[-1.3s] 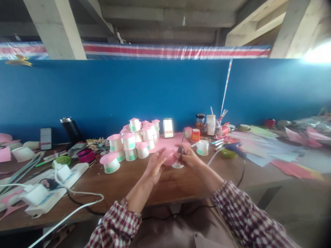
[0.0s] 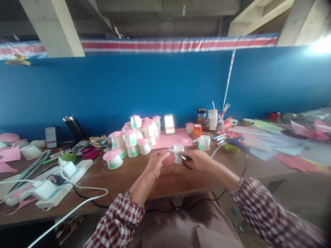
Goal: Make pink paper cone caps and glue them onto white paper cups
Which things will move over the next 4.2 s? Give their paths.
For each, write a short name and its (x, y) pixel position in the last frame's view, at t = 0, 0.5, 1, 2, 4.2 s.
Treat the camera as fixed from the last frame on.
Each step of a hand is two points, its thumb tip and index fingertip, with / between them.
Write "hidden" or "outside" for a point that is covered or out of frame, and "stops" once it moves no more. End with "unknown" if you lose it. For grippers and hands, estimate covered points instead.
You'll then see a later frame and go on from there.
dark-handled scissors: (180, 154) (180, 147) (176, 140) (177, 141) (178, 141)
pink paper cone cap: (169, 158) (168, 150) (167, 143) (166, 143) hidden
left hand: (170, 152)/(170, 152) (171, 146)/(171, 146) (168, 138)/(167, 138) (168, 139)/(167, 139) unknown
right hand: (186, 161)/(179, 159) (184, 154)/(179, 150) (178, 145)/(177, 142) (178, 145)/(179, 144) (182, 144)/(179, 143)

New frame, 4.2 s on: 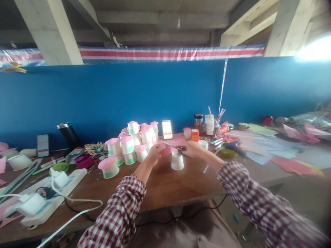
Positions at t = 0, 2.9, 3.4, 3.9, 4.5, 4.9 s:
dark-handled scissors: (176, 147) (176, 147) (176, 146) (177, 146) (184, 142) (187, 142)
pink paper cone cap: hidden (165, 151) hidden hidden (160, 158) (161, 162)
right hand: (180, 150)/(177, 149) (180, 150)/(178, 149) (180, 149)/(178, 148) (181, 149)/(181, 151) (185, 150)/(187, 149) (187, 146)/(189, 145)

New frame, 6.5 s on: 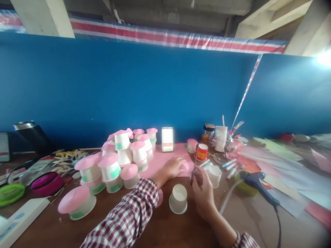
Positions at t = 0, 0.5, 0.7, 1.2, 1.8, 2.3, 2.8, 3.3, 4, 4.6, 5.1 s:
dark-handled scissors: (194, 170) (193, 173) (193, 172) (190, 174) (189, 165) (186, 166) (187, 165) (186, 171) (182, 175) stops
pink paper cone cap: (185, 167) (183, 168) (183, 167) (169, 162) (174, 164) (174, 175) (174, 176) (171, 172) (168, 172) stops
left hand: (184, 170)/(187, 164) (183, 172)/(185, 169) (182, 170)/(186, 164) (176, 165)/(170, 155) (182, 169)/(170, 157) (177, 169)/(175, 164) (181, 173)/(180, 174) (174, 165)/(169, 171) (171, 164)/(165, 169) stops
right hand: (192, 177)/(195, 165) (191, 177)/(193, 168) (191, 177)/(193, 168) (186, 176)/(190, 167) (184, 168)/(186, 162) (182, 172)/(183, 164) (182, 171)/(183, 163) (183, 173)/(182, 165) (181, 182)/(182, 184) (182, 183)/(181, 183) (182, 183)/(178, 179)

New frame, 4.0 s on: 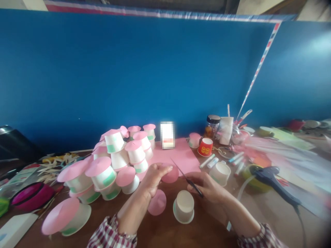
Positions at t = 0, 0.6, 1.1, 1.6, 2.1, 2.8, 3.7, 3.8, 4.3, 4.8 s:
pink paper cone cap: (170, 174) (170, 175) (170, 175) (170, 176) (170, 176) hidden (170, 179) (170, 179) (170, 177) (171, 180)
right hand: (187, 187)/(187, 188) (187, 187)/(186, 187) (187, 188)/(182, 182) (187, 189)/(184, 186) (188, 189)/(185, 187) (189, 189)/(185, 190) (190, 187)/(189, 192) (189, 187)/(190, 193) (189, 186)/(187, 184) (190, 189)/(186, 189)

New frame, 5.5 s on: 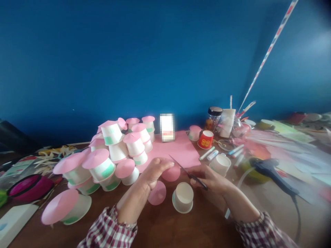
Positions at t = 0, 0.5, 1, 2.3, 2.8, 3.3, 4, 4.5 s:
dark-handled scissors: (187, 173) (187, 173) (187, 173) (187, 174) (187, 173) (187, 173) (190, 163) (189, 165)
pink paper cone cap: (171, 172) (171, 172) (170, 173) (170, 173) (170, 173) (170, 173) (172, 163) (171, 162)

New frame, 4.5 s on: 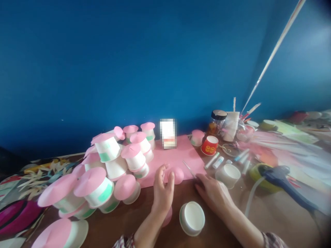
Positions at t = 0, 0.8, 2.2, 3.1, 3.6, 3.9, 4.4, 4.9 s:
pink paper cone cap: (167, 216) (167, 216) hidden (162, 210) (163, 209) (159, 210) stops
left hand: (171, 172)/(167, 166) (176, 177)/(173, 170) (177, 187)/(175, 177) (162, 212)/(165, 201) (162, 213)/(169, 198) (179, 217)/(173, 193) (199, 230)/(183, 195) (196, 228)/(185, 200)
right hand: (199, 184)/(196, 179) (199, 182)/(195, 177) (200, 179)/(201, 175) (202, 181)/(204, 177) (202, 182)/(204, 182) (201, 180)/(202, 182) (200, 178)/(196, 176) (202, 194)/(192, 183)

